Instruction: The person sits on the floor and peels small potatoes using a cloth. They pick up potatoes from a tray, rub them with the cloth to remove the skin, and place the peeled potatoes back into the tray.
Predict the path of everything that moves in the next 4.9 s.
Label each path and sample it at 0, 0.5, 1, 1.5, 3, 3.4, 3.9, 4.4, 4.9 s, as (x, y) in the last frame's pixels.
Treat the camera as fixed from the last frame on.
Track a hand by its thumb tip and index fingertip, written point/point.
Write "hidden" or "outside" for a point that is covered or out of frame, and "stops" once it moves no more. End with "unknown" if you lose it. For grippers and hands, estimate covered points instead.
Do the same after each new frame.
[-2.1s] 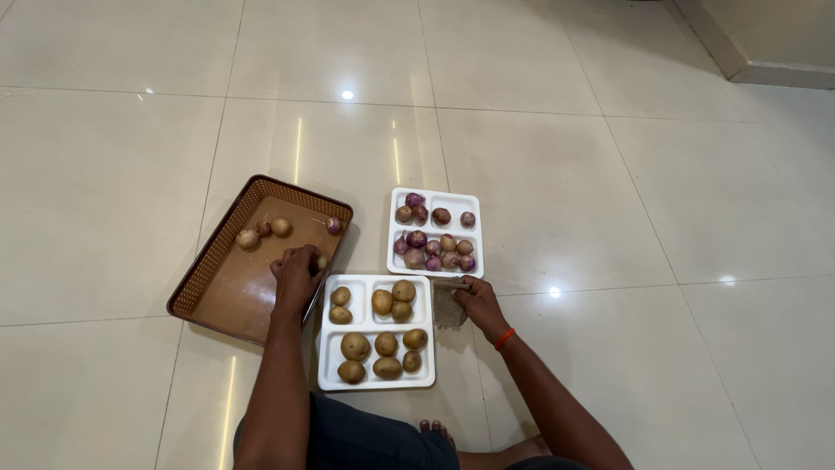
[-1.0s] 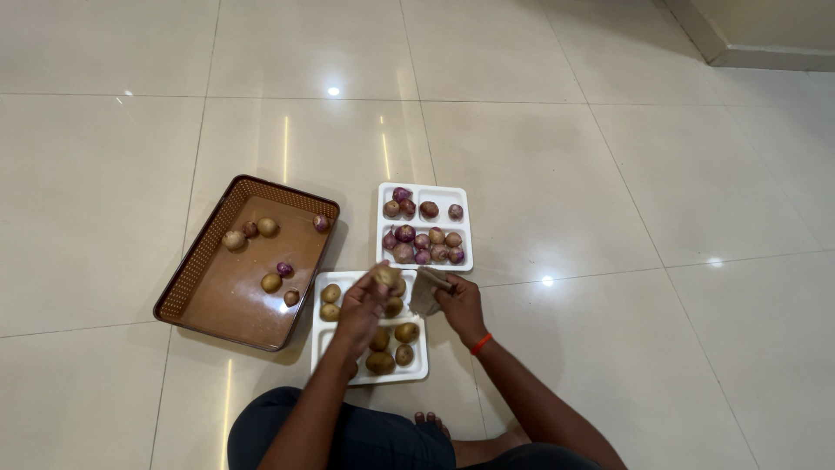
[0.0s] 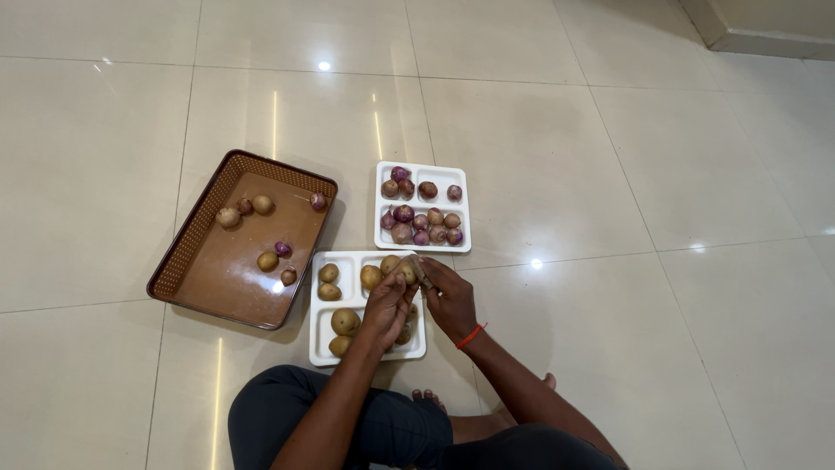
grey-brown cloth: (417, 272) (417, 271) (418, 277) (419, 275) (398, 290) (397, 287) (398, 284) (405, 278) (409, 278)
left hand: (400, 276)/(410, 262) (408, 281)/(415, 265) (412, 281)/(412, 264) (410, 283)/(416, 268) (392, 280)/(404, 268) (396, 280)/(409, 270) (398, 280)/(409, 270) (405, 283)/(412, 269) (415, 292)/(410, 264)
right hand: (428, 282)/(420, 260) (427, 281)/(421, 260) (426, 285)/(418, 264) (426, 284)/(420, 262) (414, 301)/(397, 289) (415, 303)/(398, 292) (419, 301)/(399, 285) (427, 289)/(408, 273) (434, 291)/(416, 273)

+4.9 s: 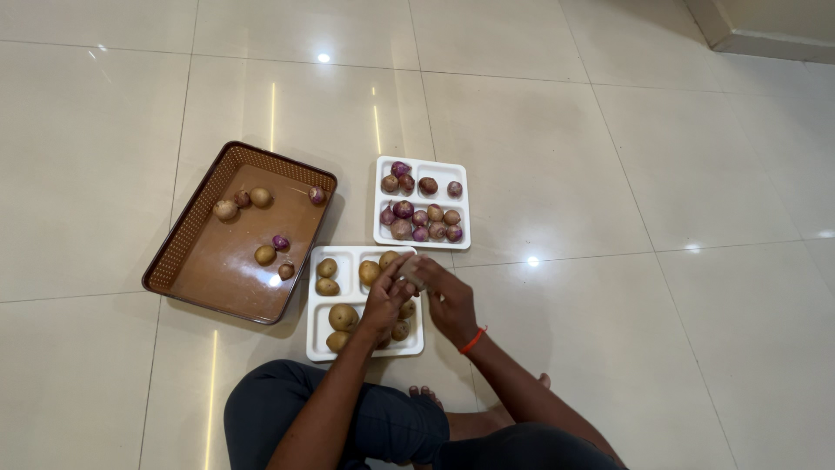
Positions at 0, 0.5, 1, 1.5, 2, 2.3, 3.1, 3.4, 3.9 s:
left hand: (415, 287)/(410, 258) (409, 280)/(376, 238) (417, 285)/(408, 259) (404, 274)/(412, 265) (401, 272)/(409, 263) (404, 273)/(411, 268) (402, 277)/(409, 264) (405, 285)/(411, 269) (409, 289)/(390, 244)

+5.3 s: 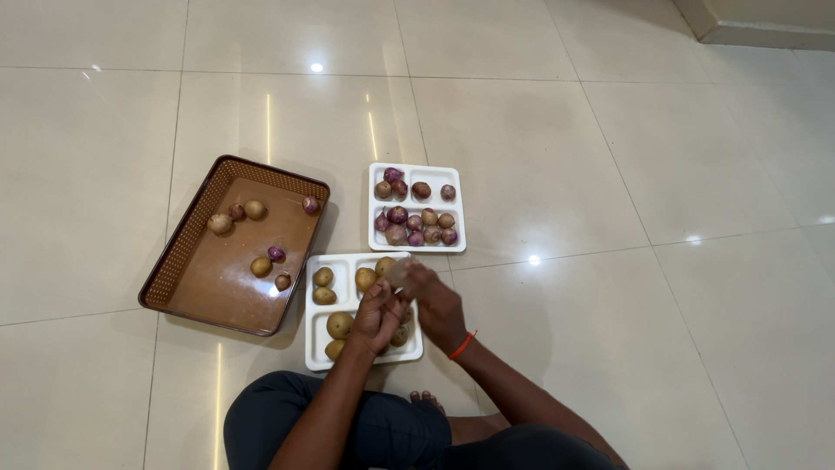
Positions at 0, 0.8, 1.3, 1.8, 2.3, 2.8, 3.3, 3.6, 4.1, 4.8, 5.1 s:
grey-brown cloth: (398, 273) (389, 290) (386, 289) (395, 287) (405, 280) (418, 283) stops
left hand: (388, 283)/(399, 269) (391, 285)/(401, 269) (390, 289)/(400, 274) (398, 289)/(406, 278) (402, 286)/(404, 273) (411, 295)/(408, 285) (403, 289)/(402, 282) (406, 295)/(395, 275) (409, 298)/(405, 278) (415, 304)/(411, 289) (413, 301)/(408, 281)
right hand: (420, 287)/(405, 282) (409, 308)/(391, 298) (405, 307)/(384, 296) (414, 298)/(395, 287) (416, 287)/(409, 270) (425, 286)/(417, 270) (426, 291)/(415, 270) (427, 289)/(417, 271) (432, 285)/(415, 268) (429, 287)/(415, 277) (428, 287)/(413, 270)

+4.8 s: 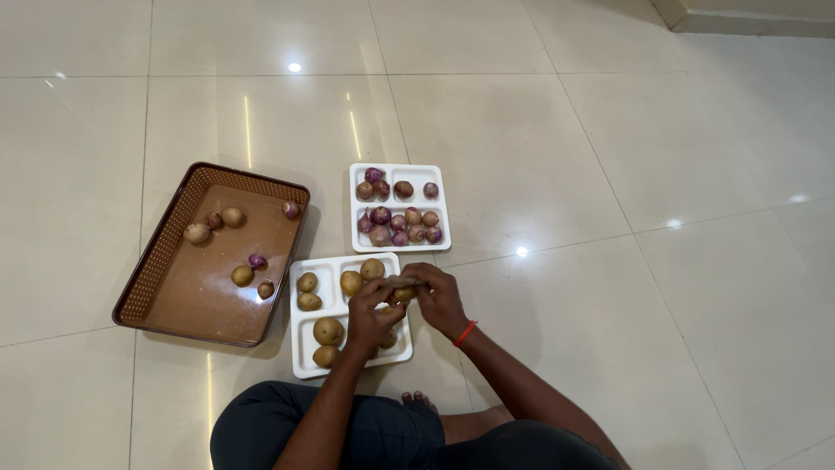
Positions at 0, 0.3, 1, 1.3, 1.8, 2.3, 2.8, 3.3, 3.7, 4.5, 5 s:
small yellow-brown potato: (403, 292) (397, 292) (384, 278) hidden hidden hidden hidden hidden (399, 283) (393, 289) (388, 285)
grey-brown cloth: (404, 282) (402, 282) (399, 277) (381, 280) (379, 282) (382, 281) (379, 284) (381, 283) (401, 274) (393, 281) (377, 276)
left hand: (404, 303)/(399, 288) (402, 300)/(396, 280) (389, 287)/(378, 270) (385, 288)/(374, 270) (386, 290)/(374, 266) (388, 289)/(375, 266) (386, 292)/(379, 271) (394, 294)/(390, 279) (398, 294)/(392, 274) (398, 298)/(394, 278) (391, 292)/(388, 280)
right hand: (418, 285)/(403, 276) (417, 286)/(401, 269) (412, 284)/(399, 266) (399, 301)/(382, 294) (393, 303)/(381, 295) (393, 302)/(383, 294) (391, 303)/(379, 296) (401, 292)/(379, 282) (413, 277)/(399, 265) (410, 286)/(394, 276) (400, 294)/(381, 289)

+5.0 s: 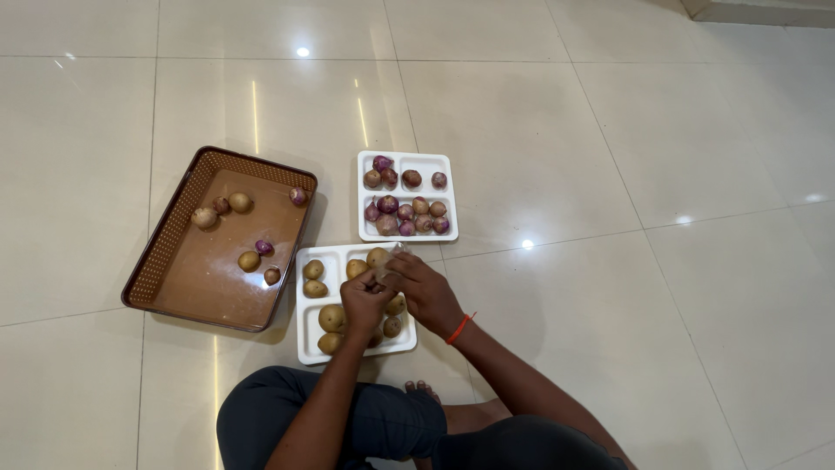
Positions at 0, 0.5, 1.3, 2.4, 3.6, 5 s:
small yellow-brown potato: (394, 275) (389, 271) (404, 281) hidden (388, 275) (406, 286)
grey-brown cloth: (384, 265) (402, 268) (408, 271) (390, 277) (402, 270) (408, 276)
left hand: (396, 281)/(394, 269) (395, 280)/(383, 258) (403, 294)/(395, 275) (402, 289)/(393, 272) (397, 282)/(389, 264) (408, 297)/(403, 275)
right hand: (406, 283)/(387, 278) (416, 275)/(401, 254) (419, 273)/(406, 259) (407, 296)/(389, 289) (417, 281)/(409, 268) (425, 279)/(410, 268)

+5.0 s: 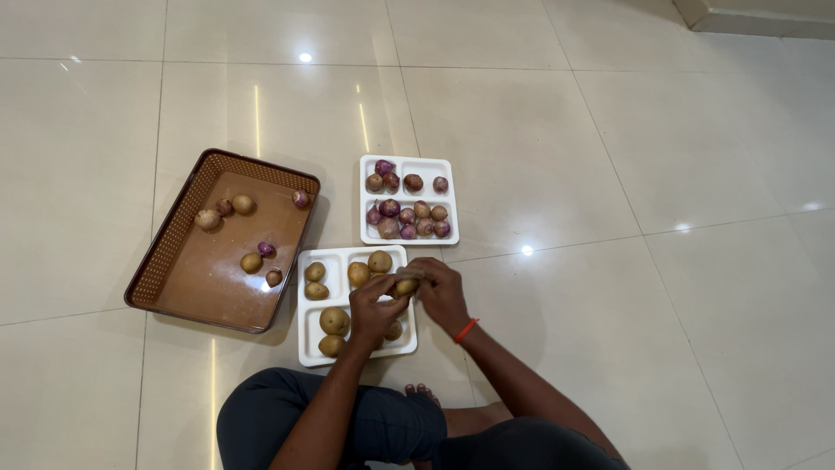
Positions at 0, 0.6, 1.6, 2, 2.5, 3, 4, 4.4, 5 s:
small yellow-brown potato: (406, 286) hidden hidden hidden (395, 279) (395, 273) (393, 279) stops
grey-brown cloth: (408, 275) (395, 276) (395, 279) (390, 276) (409, 275) (410, 286) (398, 281) (405, 288) (406, 289)
left hand: (408, 296)/(403, 275) (404, 292)/(401, 275) (393, 283)/(380, 264) (395, 284)/(384, 264) (403, 288)/(392, 269) (399, 284)/(391, 260) (389, 280)/(395, 270) (389, 289)/(388, 271) (392, 291)/(392, 271)
right hand: (425, 279)/(410, 267) (416, 290)/(394, 283) (412, 294)/(391, 283) (403, 298)/(385, 288) (421, 278)/(407, 263) (417, 281)/(405, 269) (406, 287)/(400, 272) (407, 276)/(399, 267) (407, 273)/(397, 270)

